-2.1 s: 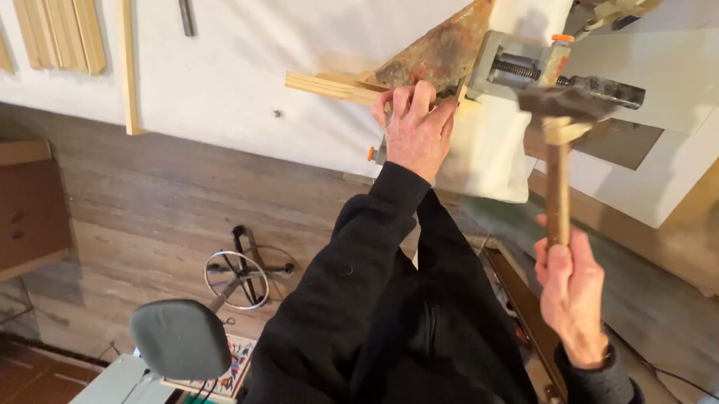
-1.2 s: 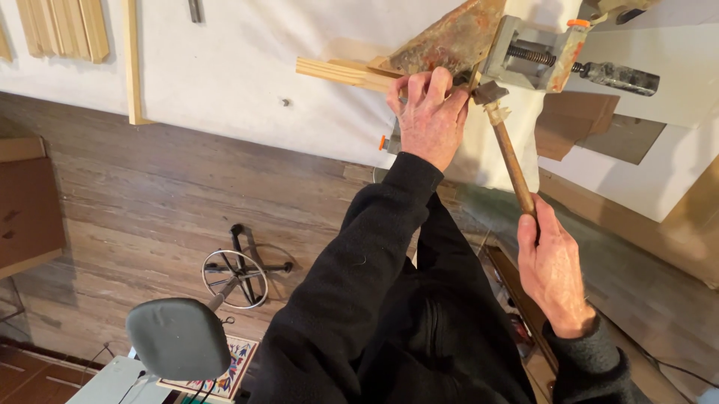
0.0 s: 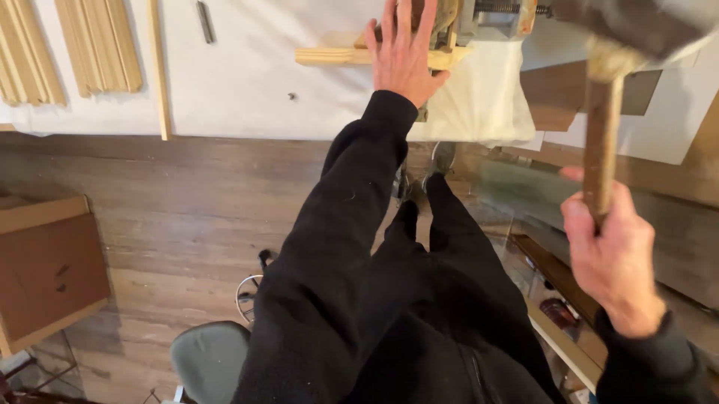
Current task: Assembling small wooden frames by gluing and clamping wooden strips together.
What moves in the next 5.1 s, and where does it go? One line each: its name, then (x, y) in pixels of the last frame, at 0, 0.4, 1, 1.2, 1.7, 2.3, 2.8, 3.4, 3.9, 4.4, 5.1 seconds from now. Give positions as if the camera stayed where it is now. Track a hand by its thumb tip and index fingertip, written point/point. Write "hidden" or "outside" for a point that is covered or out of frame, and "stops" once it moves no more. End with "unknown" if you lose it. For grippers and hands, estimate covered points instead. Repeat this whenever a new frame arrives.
wooden-handled hammer: (603, 112) (515, 110) (464, 104) (503, 73) (466, 101) (498, 90) (487, 97) outside hidden hidden hidden
gray metal corner clamp: (472, 20) (472, 20) (472, 20) (472, 20) (472, 20) (472, 20) (472, 20) (472, 20) (478, 49) (482, 56) (483, 48)
left hand: (447, 64)/outside (443, 72)/outside (437, 76)/outside (440, 73)/outside (439, 73)/outside (436, 78)/outside (438, 79)/(429, 0) (412, 174)/(378, 153) (431, 157)/(416, 176) (438, 182)/(425, 193) (406, 180)/(427, 187)
right hand: (575, 200)/(575, 175) (525, 181)/(527, 181) (496, 168)/(510, 172) (519, 157)/(522, 158) (495, 167)/(510, 172) (513, 156)/(521, 156) (515, 160)/(528, 170) outside (562, 73)/(578, 71) (564, 42)/(584, 33) (618, 29)/(610, 30)

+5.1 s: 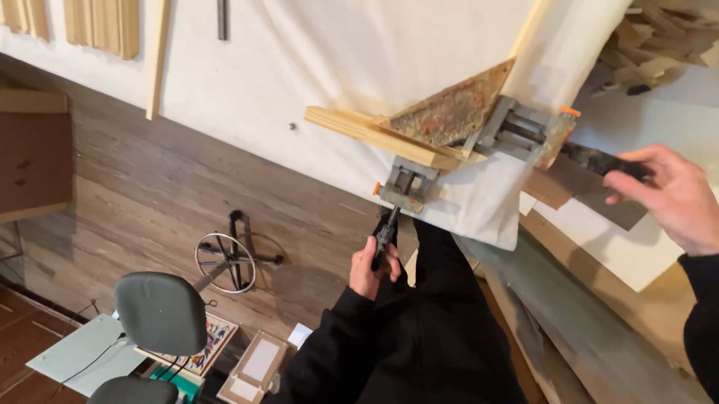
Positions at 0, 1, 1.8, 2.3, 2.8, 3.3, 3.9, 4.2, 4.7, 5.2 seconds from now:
rusty triangular plate: (458, 111) (458, 111) (454, 96) (420, 40) (386, 45) stops
L-shaped wooden frame half: (524, 39) (524, 39) (524, 39) (524, 39) (486, 68) (292, 159) (69, 245) (75, 252) (23, 294) (109, 194)
left hand: (369, 238)/(390, 248) (368, 237)/(390, 254) (440, 141)/(413, 68) (417, 82)/(392, 19) (400, 167)/(404, 119) (152, 200)/(99, 177) (1, 284)/outside outside outside (95, 224)/(75, 209)
right hand: (616, 174)/(611, 168) (600, 176)/(625, 174) (613, 180)/(653, 166) (519, 78)/(541, 72) (489, 50)/(496, 39) (386, 117)/(378, 113) (94, 269)/(95, 234) (97, 261)/(89, 237) (30, 379)/outside (268, 332)/(268, 322)

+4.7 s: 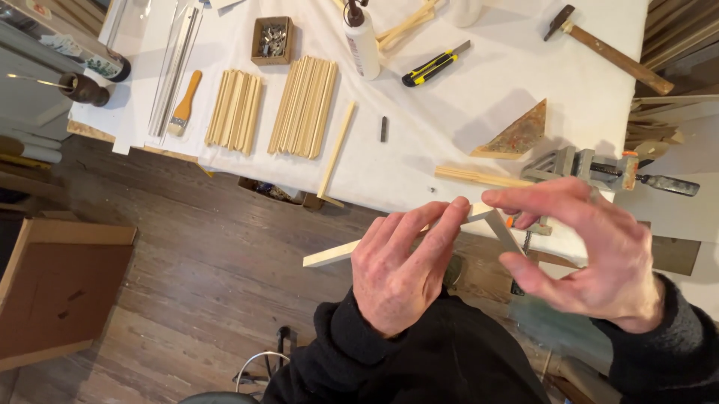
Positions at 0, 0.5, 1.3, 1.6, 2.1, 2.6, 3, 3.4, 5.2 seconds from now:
L-shaped wooden frame half: (481, 211) (356, 226) (355, 186) (356, 186) (357, 178) (365, 161) (365, 159) (365, 157) (360, 142)
yellow and black utility knife: (433, 66) (433, 66) (433, 66) (433, 66) (433, 66) (433, 66) (433, 66) (433, 66) (487, 87)
left hand: (450, 232)/(461, 196) (327, 255)/(318, 243) (341, 237)/(333, 236) (340, 238)/(333, 237) (339, 239)/(325, 237) (349, 196)/(338, 186) (350, 196)/(342, 188) (349, 193)/(341, 188) (407, 211)/(408, 195)
right hand: (501, 247)/(517, 182) (480, 324)/(480, 313) (470, 302)/(469, 325) (468, 303)/(467, 322) (433, 278)/(432, 271) (373, 193)/(362, 159) (372, 179)/(367, 139) (414, 121)/(421, 95) (474, 96)/(486, 88)

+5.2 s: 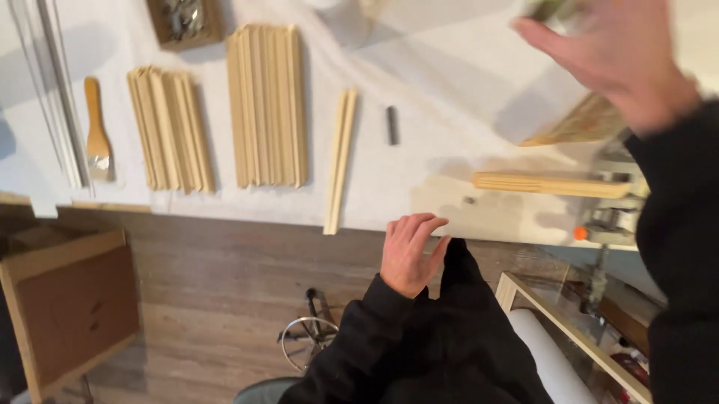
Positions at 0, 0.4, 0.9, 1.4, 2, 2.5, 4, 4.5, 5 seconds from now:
yellow and black utility knife: (550, 11) outside outside (709, 220) outside outside outside outside outside
left hand: (443, 235)/(441, 217) (593, 210)/(614, 171) (609, 186)/(627, 157) (609, 184)/(627, 155) (607, 185)/(626, 156) (606, 182)/(623, 156) (603, 183)/(626, 159) (601, 183)/(628, 155) (682, 243)/(681, 197)
right hand: (527, 36)/(548, 14) outside (681, 196)/(704, 186) (662, 186)/(682, 168) (670, 204)/(676, 171) (671, 188)/(691, 168) (671, 192)/(687, 169) (674, 190)/(695, 167) outside

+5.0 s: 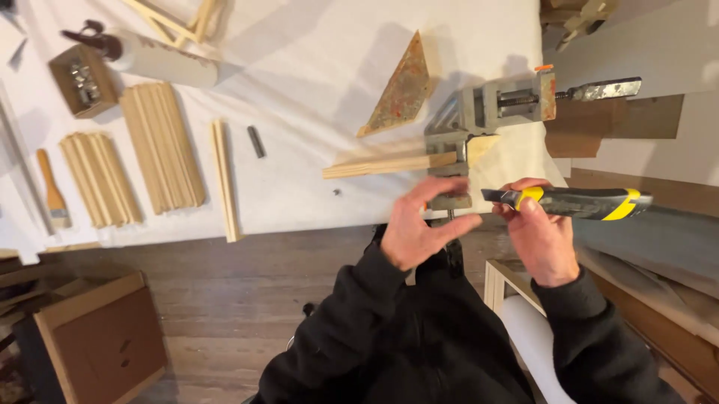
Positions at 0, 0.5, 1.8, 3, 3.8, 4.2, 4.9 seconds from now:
yellow and black utility knife: (575, 203) (474, 212) (259, 43) stops
pair of short wooden strips: hidden hidden hidden hidden (76, 168) (46, 174) (25, 171)
left hand: (470, 218)/(459, 178) (285, 247)/(294, 242) (189, 173)/(183, 180) (112, 197)/(105, 203) (96, 186)/(93, 193) (75, 177)/(69, 186) (69, 177)/(59, 187)
right hand: (528, 202)/(520, 188) (424, 235)/(415, 222) (207, 160)/(201, 145) (223, 231)/(229, 225) (231, 235)/(236, 229) (239, 236)/(242, 230) (236, 243)/(238, 235)

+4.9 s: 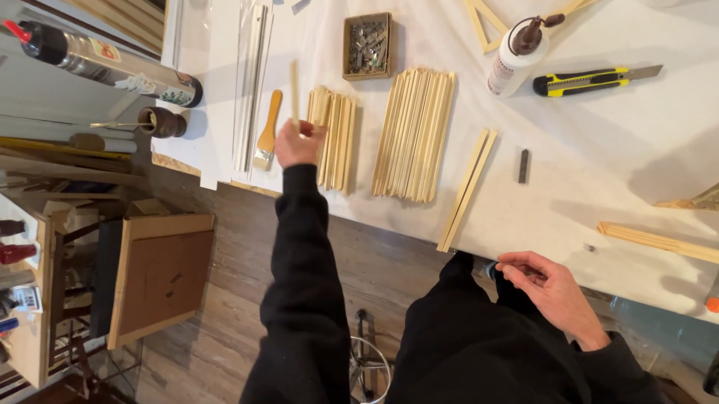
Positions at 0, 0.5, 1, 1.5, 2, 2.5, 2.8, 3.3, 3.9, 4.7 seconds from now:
pair of short wooden strips: (295, 110) (592, 246) (712, 290) outside outside outside outside outside outside (620, 301)
left hand: (327, 130)/(311, 135) (594, 274)/(571, 258) (668, 295)/(694, 267) (697, 323)/outside outside outside outside outside outside (682, 303)/outside
right hand: (508, 274)/(500, 263) (594, 264)/(595, 246) outside outside outside outside outside outside outside outside

